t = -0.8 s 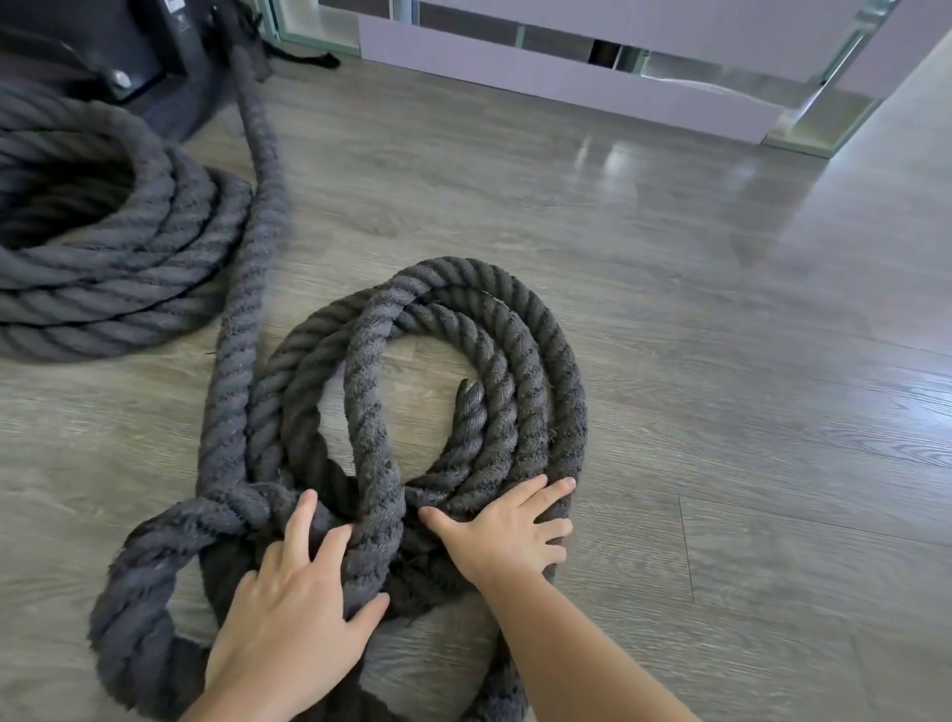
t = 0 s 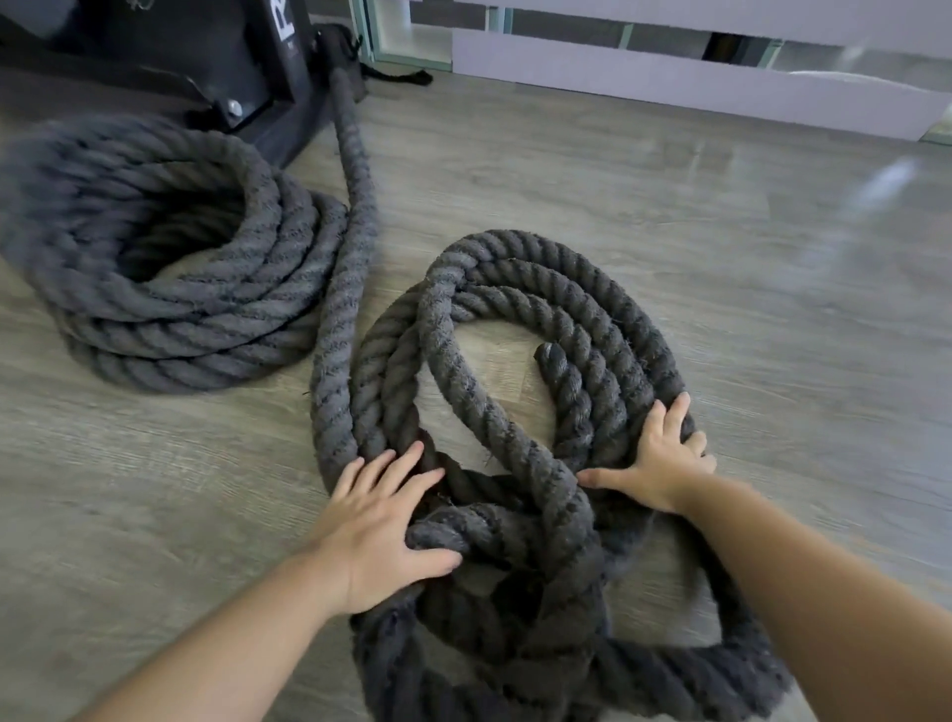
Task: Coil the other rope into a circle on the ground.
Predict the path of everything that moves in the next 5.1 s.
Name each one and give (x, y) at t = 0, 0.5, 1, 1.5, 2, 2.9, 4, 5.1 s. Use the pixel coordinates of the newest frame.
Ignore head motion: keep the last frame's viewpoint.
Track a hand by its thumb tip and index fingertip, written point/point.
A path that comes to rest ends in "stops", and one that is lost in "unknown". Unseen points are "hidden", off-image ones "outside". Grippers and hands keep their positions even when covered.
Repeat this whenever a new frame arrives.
loosely coiled dark gray battle rope: (521, 454) (524, 397) (539, 359) (539, 352) (523, 301) (528, 283) (517, 247) (488, 173)
left hand: (455, 556)/(443, 458) (536, 508)/(487, 455) (585, 446)/(521, 415) (450, 469)/(468, 360) (508, 412)/(465, 342) (517, 372)/(476, 330) (479, 323)/(454, 281) (464, 226)/(428, 199)
right hand: (567, 479)/(653, 399) (591, 409)/(633, 329) (593, 333)/(602, 283) (535, 388)/(552, 328) (534, 309)/(531, 272) (510, 340)/(542, 312) (502, 276)/(576, 268) (497, 204)/(534, 181)

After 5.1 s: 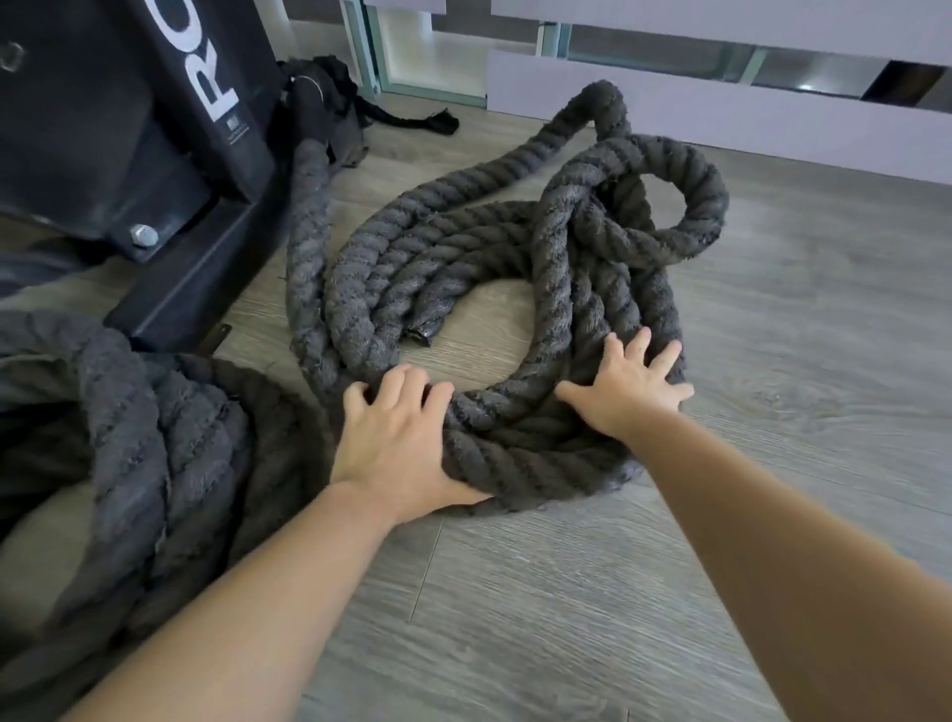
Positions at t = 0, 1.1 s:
loosely coiled dark gray battle rope: (543, 335) (534, 268)
left hand: (505, 487)/(443, 399) (455, 354)/(408, 201)
right hand: (555, 382)/(613, 332) (565, 296)/(606, 229)

